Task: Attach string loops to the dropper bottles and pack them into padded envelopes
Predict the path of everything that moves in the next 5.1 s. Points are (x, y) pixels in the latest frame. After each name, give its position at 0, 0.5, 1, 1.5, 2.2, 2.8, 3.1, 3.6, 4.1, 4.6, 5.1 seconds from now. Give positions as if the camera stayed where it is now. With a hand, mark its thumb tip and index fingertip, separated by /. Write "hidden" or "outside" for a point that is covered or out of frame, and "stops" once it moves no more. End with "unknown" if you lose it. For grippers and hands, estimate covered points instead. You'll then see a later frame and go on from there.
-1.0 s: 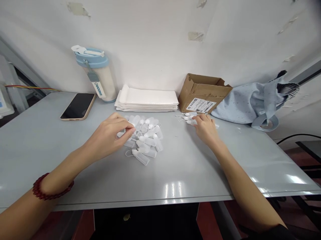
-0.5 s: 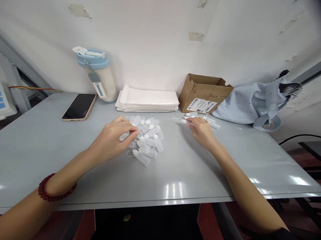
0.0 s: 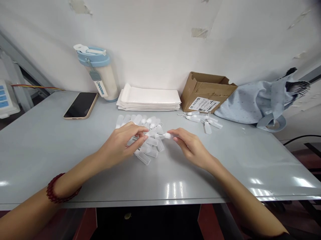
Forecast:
small clear dropper bottle with white cap: (171, 136) (166, 141) (164, 143) (165, 143) (164, 146) (167, 143) (165, 146) stops
left hand: (146, 137)/(148, 133) (148, 141)/(150, 142) (150, 144)/(152, 146) (150, 143)/(152, 146) (151, 148)/(153, 150) (151, 145)/(152, 145) (151, 147)/(153, 149) (151, 149)/(154, 152) (151, 150)/(155, 149) stops
right hand: (176, 138)/(167, 135) (172, 143)/(162, 140) (170, 145)/(161, 141) (170, 145)/(161, 142) (169, 149)/(160, 145) (171, 146)/(162, 141) (169, 149)/(161, 144) (169, 151)/(160, 146) stops

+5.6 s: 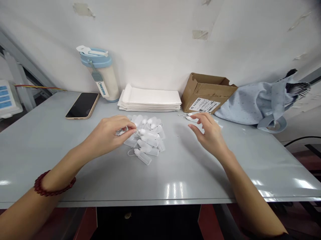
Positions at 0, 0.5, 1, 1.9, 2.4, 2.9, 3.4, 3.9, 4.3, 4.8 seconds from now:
small clear dropper bottle with white cap: (207, 127) (207, 127) (209, 125) (180, 136) (172, 158) (176, 148) (172, 152) (170, 152) stops
left hand: (134, 130)/(135, 131) (130, 125)/(134, 127) (132, 127)/(135, 128) (144, 139)/(148, 137) (152, 140)/(153, 148) (153, 144)/(154, 150) (155, 147)/(157, 154) (155, 146)/(157, 154) (156, 147)/(157, 156) (156, 149)/(156, 157)
right hand: (191, 125)/(189, 118) (203, 125)/(206, 127) (207, 129)/(209, 125) (180, 139)/(175, 140) (168, 161)/(162, 160) (175, 145)/(169, 155) (171, 148)/(174, 162) (170, 149)/(171, 162) (169, 150)/(169, 163) (167, 151)/(166, 163)

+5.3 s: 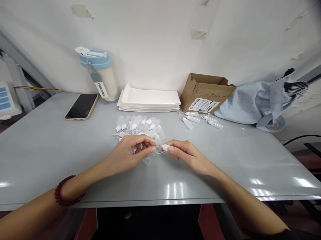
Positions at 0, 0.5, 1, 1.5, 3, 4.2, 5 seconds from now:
small clear dropper bottle with white cap: (170, 149) (167, 152) (166, 155) (168, 151) hidden hidden hidden
small clear dropper bottle with white cap: (188, 123) (188, 123) (188, 123) (188, 123) (189, 123) (171, 142) (170, 144)
left hand: (155, 149)/(157, 150) (155, 150)/(156, 154) (155, 153)/(157, 158) (154, 151)/(159, 151) (130, 122)/(133, 121) (147, 142)/(152, 141) (150, 146)/(154, 147)
right hand: (168, 148)/(163, 156) (166, 152)/(159, 158) (165, 154)/(158, 160) (166, 150)/(161, 157) (188, 124)/(186, 120) (177, 140)/(170, 139) (174, 142)/(169, 141)

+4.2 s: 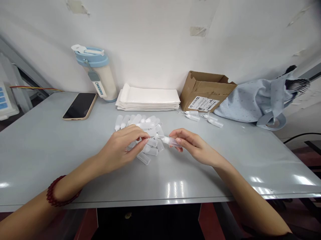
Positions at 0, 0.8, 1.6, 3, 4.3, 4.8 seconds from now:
small clear dropper bottle with white cap: (171, 141) (169, 143) (168, 145) (166, 146) stops
left hand: (146, 141)/(151, 141) (149, 146)/(153, 146) (150, 146)/(154, 147) (150, 148)/(154, 149) (151, 147)/(153, 151) (152, 149)/(155, 152)
right hand: (176, 139)/(170, 139) (174, 141)/(168, 141) (172, 143)/(168, 144) (169, 144)/(162, 144) (169, 150)/(162, 147) (168, 151)/(161, 149)

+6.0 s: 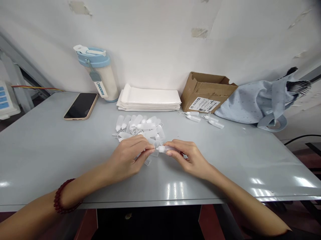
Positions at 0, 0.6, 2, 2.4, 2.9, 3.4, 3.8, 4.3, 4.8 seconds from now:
small clear dropper bottle with white cap: (166, 149) (164, 146) (146, 128) (146, 128) hidden hidden hidden hidden hidden
small clear dropper bottle with white cap: (194, 118) (194, 118) (194, 119) (193, 122) (179, 139) (173, 145) (171, 150) stops
left hand: (152, 149)/(156, 153) (147, 145)/(149, 147) (129, 127)/(129, 133) (134, 131)/(134, 137) (145, 141)/(149, 136) (150, 147)/(153, 149) (153, 149)/(155, 152) stops
right hand: (167, 151)/(161, 151) (169, 151)/(163, 144) (197, 124)/(192, 118) (192, 124)/(189, 121) (179, 137)/(171, 140) (173, 145)/(164, 147) (171, 150)/(161, 148) (171, 151)/(162, 148) (170, 153)/(159, 149)

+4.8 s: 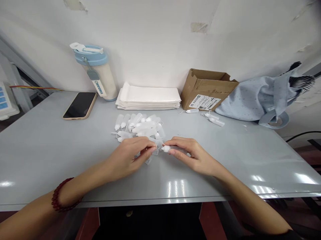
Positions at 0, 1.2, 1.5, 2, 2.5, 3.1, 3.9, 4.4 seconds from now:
small clear dropper bottle with white cap: (171, 149) (168, 151) (168, 145) (166, 146) (165, 149) (165, 149) (165, 149) (148, 134)
left hand: (153, 150)/(156, 152) (153, 150)/(156, 154) (150, 144)/(153, 146) (150, 147)/(153, 149) (151, 149)/(155, 153) (151, 150)/(154, 152) (153, 150)/(153, 155) (133, 127)/(132, 134)
right hand: (170, 151)/(159, 148) (166, 153)/(158, 149) (167, 148)/(161, 148) (167, 149)/(162, 152) (166, 151)/(161, 152) (165, 151)/(159, 151) (166, 153)/(160, 150) (167, 150)/(163, 143)

